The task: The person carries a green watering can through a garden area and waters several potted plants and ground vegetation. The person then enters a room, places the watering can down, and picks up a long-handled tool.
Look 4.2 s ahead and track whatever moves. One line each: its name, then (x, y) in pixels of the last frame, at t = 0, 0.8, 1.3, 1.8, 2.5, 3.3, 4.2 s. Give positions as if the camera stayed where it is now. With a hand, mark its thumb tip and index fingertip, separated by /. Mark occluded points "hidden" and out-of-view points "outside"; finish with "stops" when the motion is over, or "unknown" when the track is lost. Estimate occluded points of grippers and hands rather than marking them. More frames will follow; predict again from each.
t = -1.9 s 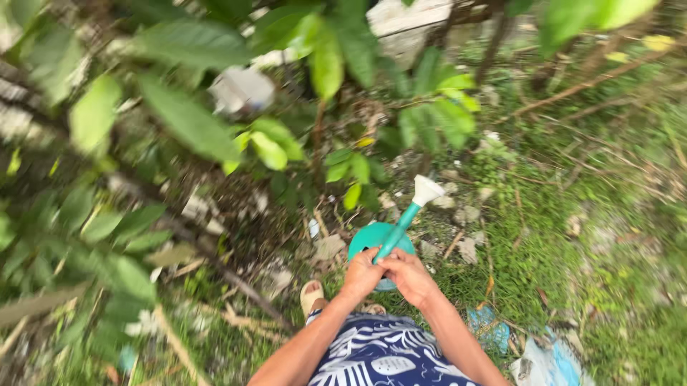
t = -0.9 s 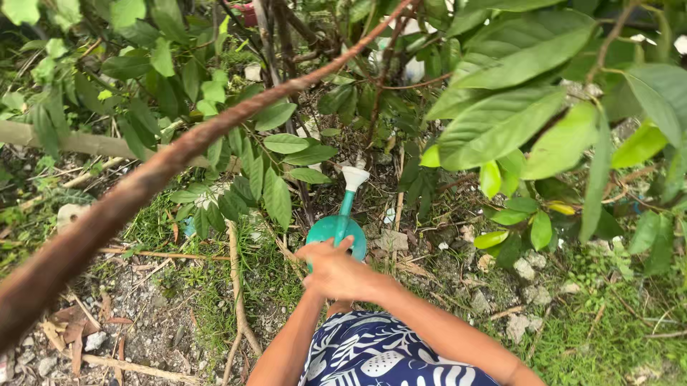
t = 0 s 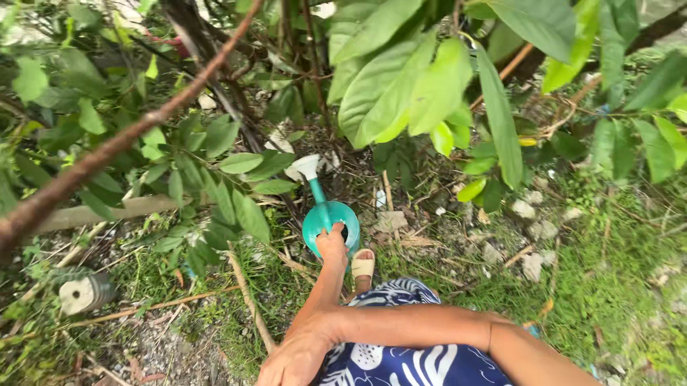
green watering can with white sprinkler head: (330, 225) (370, 223) (407, 218) (415, 217) (503, 245) outside outside
left hand: (339, 221)/(337, 223) (380, 228)/(381, 230) (414, 230)/(413, 232) (424, 230)/(420, 235) (494, 258)/(499, 260) (676, 359)/(676, 364) outside

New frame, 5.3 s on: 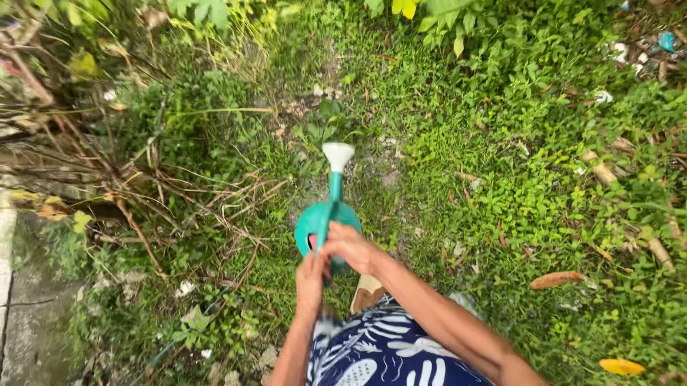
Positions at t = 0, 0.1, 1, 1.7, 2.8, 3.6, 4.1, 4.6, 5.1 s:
green watering can with white sprinkler head: (327, 229) (327, 208) (308, 138) (316, 103) outside outside outside outside outside
left hand: (320, 251)/(328, 262) (317, 225)/(325, 238) (306, 113)/(303, 121) (322, 80)/(317, 86) outside outside outside outside outside
right hand: (323, 249)/(313, 225) (320, 224)/(311, 205) (310, 170)/(307, 147) (310, 141)/(308, 123) outside outside outside outside outside

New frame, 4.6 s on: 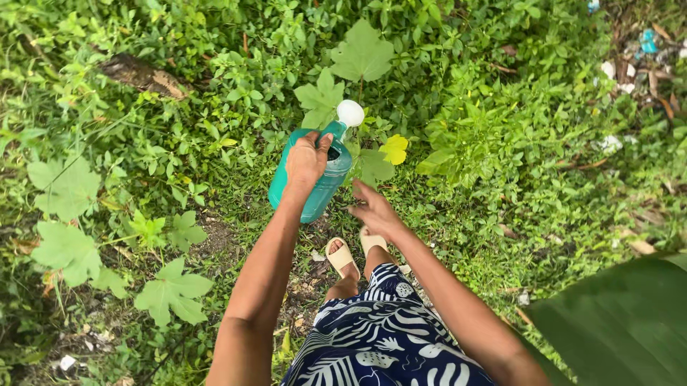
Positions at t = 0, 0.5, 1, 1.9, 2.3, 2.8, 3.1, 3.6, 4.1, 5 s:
green watering can with white sprinkler head: (311, 173) (317, 161) (322, 155) (336, 174) (308, 166) (243, 224) (207, 266) (159, 304) (136, 309) (93, 313)
left hand: (330, 135)/(321, 141) (332, 126)/(321, 129) (338, 122)/(329, 129) (339, 144)/(336, 154) (298, 160)/(307, 170) (219, 218)/(234, 220) (180, 268)/(200, 263) (120, 300)/(140, 293) (88, 291)/(101, 293) (44, 298)/(63, 298)
right hand: (351, 212)/(355, 178) (324, 187)/(328, 147) (328, 180)/(332, 140) (348, 180)/(335, 161) (327, 192)/(306, 177) (280, 241)/(251, 228) (244, 285)/(211, 273) (213, 310)/(185, 296) (192, 309)/(167, 295) (131, 325)/(102, 302)

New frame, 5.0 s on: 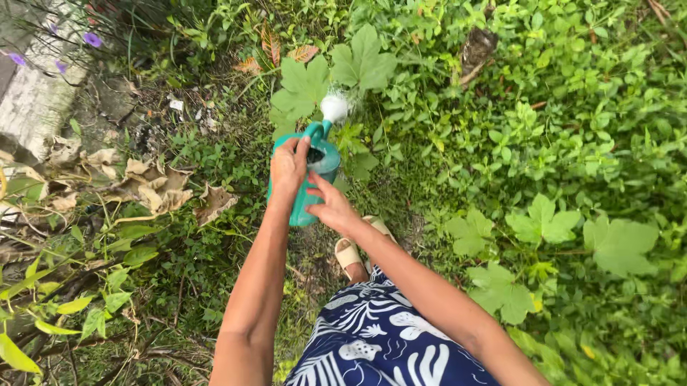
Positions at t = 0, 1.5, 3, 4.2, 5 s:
green watering can with white sprinkler head: (305, 175) (328, 198) outside outside outside
left hand: (307, 138)/(304, 144) (315, 180)/(326, 193) outside outside outside
right hand: (309, 209)/(310, 171) (339, 192)/(331, 173) (331, 365)/(308, 355) (319, 372)/(302, 368) (280, 340)/(265, 334)

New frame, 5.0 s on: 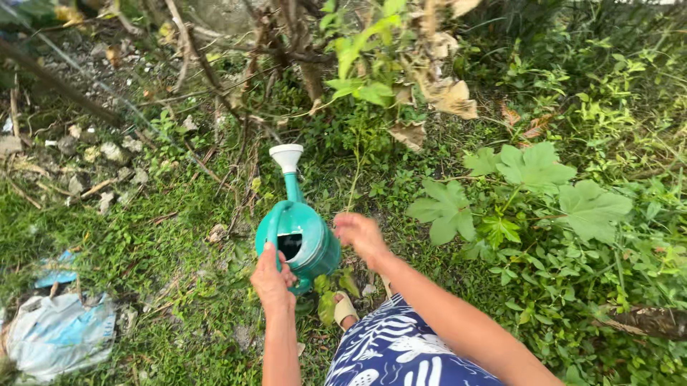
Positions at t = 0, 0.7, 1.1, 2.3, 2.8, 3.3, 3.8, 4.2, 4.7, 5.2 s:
green watering can with white sprinkler head: (297, 238) (328, 231) (323, 233) (340, 205) (319, 217) (296, 247) (244, 315) outside (202, 367) (351, 232)
left hand: (267, 245)/(281, 258) (301, 237)/(316, 251) (299, 240)/(314, 252) (327, 206)/(337, 224) (304, 220)/(319, 235) (272, 263)/(290, 270) (211, 342)/(232, 345) outside outside (312, 241)/(325, 254)
right hand: (341, 233)/(337, 218) (380, 89)/(388, 79) (392, 35)/(398, 22) outside (437, 69)/(436, 44) (395, 210)/(383, 200) (302, 286)/(288, 275) (273, 331)/(259, 323) (293, 310)/(280, 300) (407, 227)/(397, 213)

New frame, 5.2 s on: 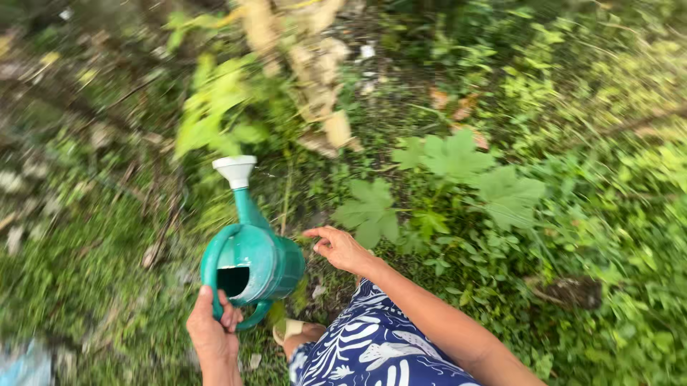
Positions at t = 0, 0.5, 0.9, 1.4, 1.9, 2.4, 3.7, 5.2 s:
green watering can with white sprinkler head: (251, 266) (359, 180) (363, 109) (339, 65) (329, 58) (338, 55) (345, 63) (345, 50)
left hand: (203, 287)/(222, 297) (344, 170)/(347, 185) (354, 94)/(356, 110) (324, 46)/(331, 64) (314, 54)/(318, 62) (316, 44)/(326, 53) (330, 28)/(337, 45) (334, 19)/(339, 37)
right hand: (317, 246)/(306, 233) (387, 199)/(392, 177) (387, 156)/(397, 133) (365, 114)/(378, 86) (362, 85)/(359, 59) (375, 77)/(362, 64) (381, 82)/(370, 76) (375, 67)/(363, 60)

